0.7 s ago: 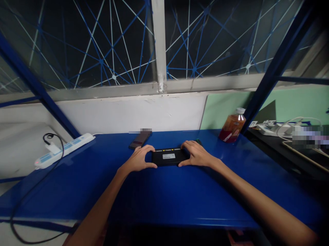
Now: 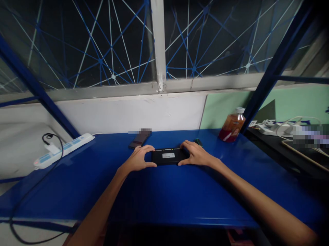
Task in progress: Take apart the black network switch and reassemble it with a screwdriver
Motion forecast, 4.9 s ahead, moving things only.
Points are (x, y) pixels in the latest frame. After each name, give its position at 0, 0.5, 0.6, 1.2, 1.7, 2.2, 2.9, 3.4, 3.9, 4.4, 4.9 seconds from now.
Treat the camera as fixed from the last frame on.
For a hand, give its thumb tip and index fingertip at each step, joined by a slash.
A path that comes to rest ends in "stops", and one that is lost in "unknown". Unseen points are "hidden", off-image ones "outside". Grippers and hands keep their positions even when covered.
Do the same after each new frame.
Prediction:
green and black screwdriver: (199, 143) (199, 143) (199, 143) (199, 143) (199, 143) (199, 143) (198, 133) (197, 134) (191, 137) stops
left hand: (158, 165)/(157, 152) (157, 165)/(157, 152) (157, 165)/(157, 152) (157, 165)/(157, 151) (157, 164)/(158, 144) (157, 166)/(158, 148) (183, 168)/(181, 151) (183, 167)/(181, 152) (180, 157)/(181, 156) stops
right hand: (179, 165)/(181, 150) (179, 165)/(181, 150) (179, 165)/(181, 150) (179, 164)/(180, 149) (179, 164)/(178, 145) (196, 141)/(202, 141) (200, 129)/(200, 127) (199, 129)/(200, 128) (195, 131)/(195, 131) stops

